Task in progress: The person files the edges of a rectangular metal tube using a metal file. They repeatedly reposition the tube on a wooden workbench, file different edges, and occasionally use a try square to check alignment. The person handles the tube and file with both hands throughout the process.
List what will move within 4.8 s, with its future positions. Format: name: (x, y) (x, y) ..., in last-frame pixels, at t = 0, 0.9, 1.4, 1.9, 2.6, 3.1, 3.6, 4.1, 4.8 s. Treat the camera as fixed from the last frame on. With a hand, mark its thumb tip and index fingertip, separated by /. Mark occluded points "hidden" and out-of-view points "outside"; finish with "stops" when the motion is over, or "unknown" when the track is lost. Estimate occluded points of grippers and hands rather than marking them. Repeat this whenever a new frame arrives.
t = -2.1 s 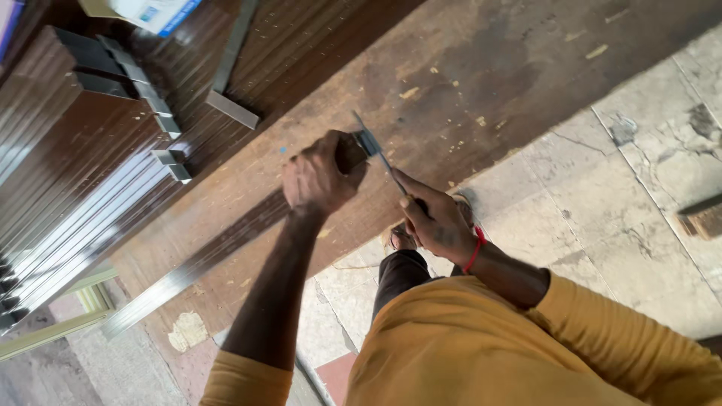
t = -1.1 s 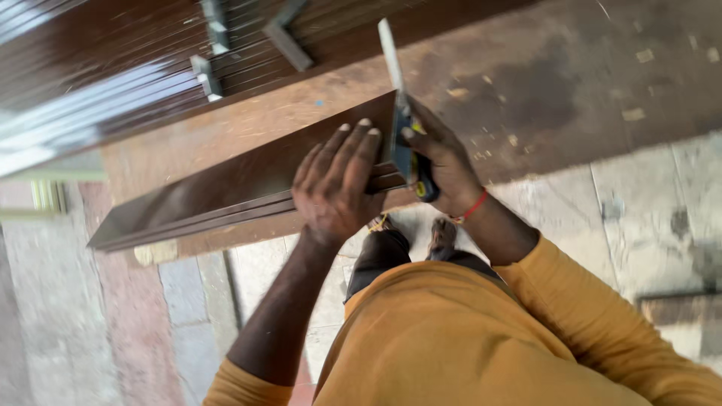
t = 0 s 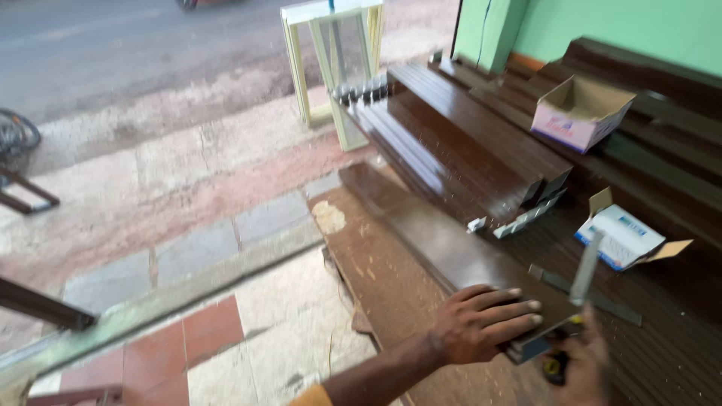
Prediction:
brown rectangular metal tube: (451, 248) (386, 225) (394, 240) (396, 243) (374, 228) (373, 234) (380, 241) stops
metal file with yellow and black handle: (578, 299) (476, 372) (467, 363) (460, 341) (476, 363) (477, 373) (463, 348) (468, 367) (469, 341)
left hand: (514, 338)/(532, 321) (378, 261)/(416, 244) (388, 269)/(428, 249) (393, 277)/(428, 260) (372, 272)/(404, 256) (367, 282)/(399, 264) (376, 289)/(410, 272) (373, 291)/(406, 271) (371, 290)/(404, 274)
right hand: (559, 344)/(575, 299) outside/(494, 371) outside/(477, 368) (471, 367)/(456, 332) outside/(486, 365) (489, 405)/(478, 363) (467, 372)/(465, 335) (465, 373)/(458, 337) (490, 393)/(474, 350)

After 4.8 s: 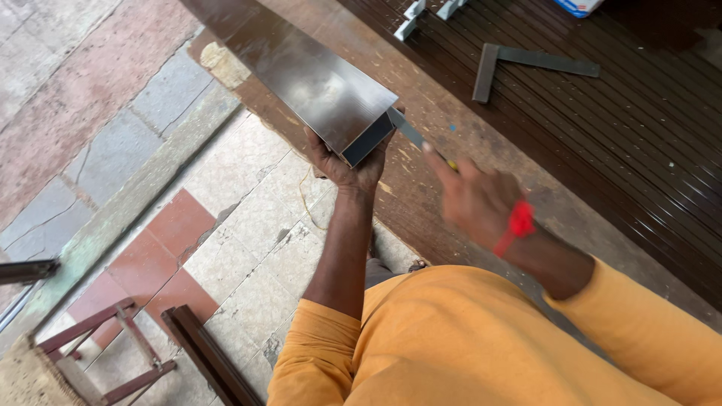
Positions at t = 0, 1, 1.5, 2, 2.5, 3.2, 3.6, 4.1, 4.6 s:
brown rectangular metal tube: (288, 65) (289, 75) (307, 72) (321, 75) (335, 73) (320, 72) (332, 74) (324, 81) (308, 78)
metal file with yellow and black handle: (426, 147) (458, 198) (432, 217) (431, 204) (420, 181) (449, 202) (423, 155) (433, 195) (455, 183)
left hand: (304, 131)/(337, 98) (307, 136)/(337, 103) (348, 125)/(358, 113) (360, 126)/(370, 113) (371, 121)/(381, 109) (355, 120)/(368, 109) (369, 122)/(380, 112) (373, 137)/(386, 123) (373, 144)/(380, 130)
right hand: (455, 188)/(433, 153) (467, 214)/(454, 179) (451, 238)/(430, 206) (429, 212)/(414, 185) (432, 203)/(417, 173) (470, 229)/(451, 198) (447, 199)/(427, 165) (460, 208)/(437, 178) (481, 214)/(463, 186)

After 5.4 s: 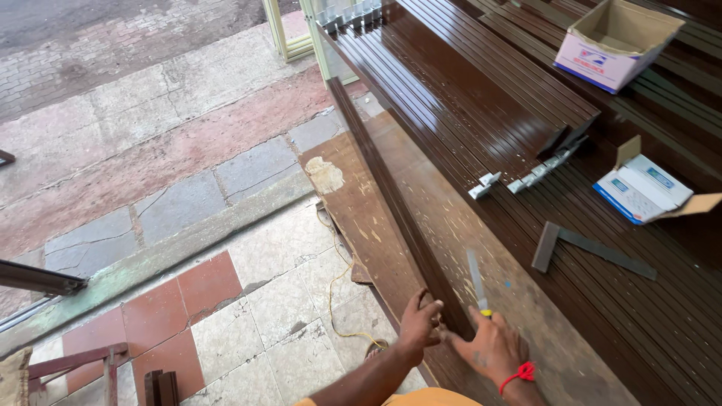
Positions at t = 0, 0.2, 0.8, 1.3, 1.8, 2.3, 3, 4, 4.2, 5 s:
brown rectangular metal tube: (397, 214) (401, 214) (373, 140) (415, 172) (392, 190) (427, 204) (410, 225) (405, 248) (410, 253) (431, 250)
metal file with yellow and black handle: (482, 299) (478, 304) (494, 317) (566, 348) (559, 391) (571, 402) outside outside (500, 374) (512, 390)
left hand: (440, 301)/(419, 286) (410, 223)/(371, 225) (381, 91)/(364, 72) (408, 172)/(432, 165) (398, 214)/(417, 210) (500, 292)/(472, 245) (425, 260)/(431, 260) (399, 277)/(432, 278) (402, 281)/(432, 279) (437, 276)/(439, 276)
right hand: (452, 337)/(477, 309) (450, 349)/(476, 321) (463, 350)/(480, 322) (520, 375)/(537, 348) outside/(536, 386) outside/(584, 400) outside outside outside/(502, 378) outside/(522, 402)

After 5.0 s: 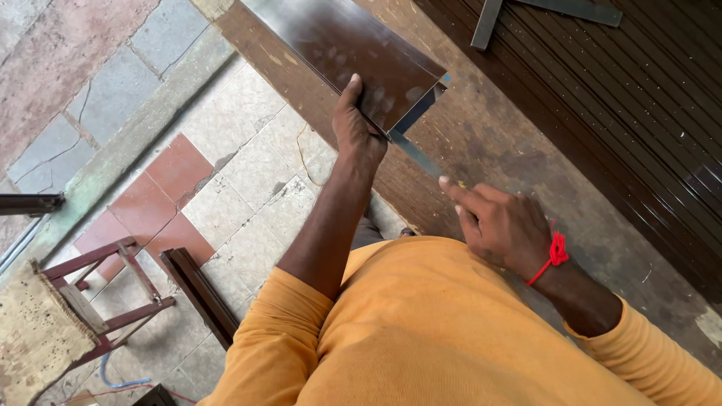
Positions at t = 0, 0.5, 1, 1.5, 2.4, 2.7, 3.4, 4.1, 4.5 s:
brown rectangular metal tube: (338, 43) (336, 44) (332, 34) (330, 38) (303, 47) (313, 46) (319, 48) (328, 56) (349, 35)
metal file with yellow and black handle: (438, 176) (435, 166) (436, 168) (438, 123) (441, 187) (423, 158) (413, 124) (417, 156) (472, 187)
left hand: (357, 80)/(363, 80) (355, 80)/(362, 82) (356, 68)/(364, 71) (355, 77)/(359, 82) (324, 108)/(360, 94) (330, 103)/(378, 109) (340, 112)/(370, 116) (346, 115)/(371, 119) (378, 84)/(390, 85)
right hand: (467, 212)/(447, 184) (456, 186)/(438, 159) (456, 186)/(440, 160) (453, 162)/(441, 137) (466, 224)/(449, 191) (452, 202)/(435, 166) (439, 167)/(427, 139) (436, 178)/(424, 150) (487, 218)/(484, 187)

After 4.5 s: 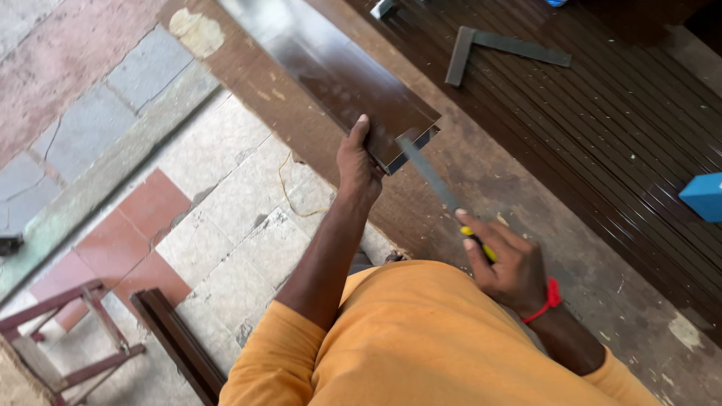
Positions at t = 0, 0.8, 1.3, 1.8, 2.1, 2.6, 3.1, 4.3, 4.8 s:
brown rectangular metal tube: (333, 73) (338, 29) (346, 15) (357, 25) (379, 33) (378, 51) (383, 37) (374, 52) (330, 49)
metal file with yellow and black handle: (455, 210) (474, 127) (455, 116) (513, 117) (522, 150) (542, 173) (530, 186) (572, 157) (510, 219)
left hand: (360, 117)/(371, 118) (386, 82)/(402, 85) (380, 55)/(401, 62) (416, 86)/(430, 88) (472, 106)/(489, 118) (499, 144)/(501, 150) (484, 125)/(487, 134) (447, 136)/(453, 154) (395, 150)/(409, 157)
right hand: (471, 240)/(466, 210) (465, 168)/(481, 137) (470, 147)/(482, 116) (497, 157)/(521, 117) (505, 179)/(534, 145) (511, 203)/(539, 178) (505, 202)/(537, 181) (530, 177)/(584, 160) (515, 247)/(509, 217)

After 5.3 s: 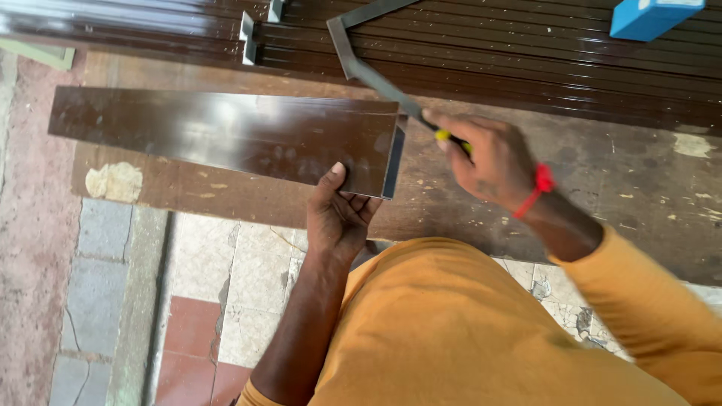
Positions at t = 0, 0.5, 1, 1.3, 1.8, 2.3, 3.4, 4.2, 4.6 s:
brown rectangular metal tube: (226, 132) (239, 99) (232, 101) (223, 101) (240, 109) (246, 131) (258, 117) (280, 124) (280, 122)
metal file with yellow and black handle: (423, 116) (424, 74) (417, 67) (416, 133) (444, 40) (472, 166) (420, 209) (471, 209) (425, 189)
left hand: (335, 166)/(351, 163) (336, 120)/(361, 119) (325, 121)/(353, 120) (322, 121)/(349, 119) (345, 128)/(365, 130) (389, 151)/(392, 164) (399, 174)/(398, 144) (393, 174)/(390, 152) (392, 172)/(392, 151)
right hand: (450, 146)/(440, 121) (429, 125)/(437, 81) (433, 123)/(434, 89) (424, 155)/(423, 117) (439, 87)/(450, 41) (467, 185)/(477, 155) (413, 216)/(427, 191) (488, 231)/(478, 210) (443, 206)/(432, 186)

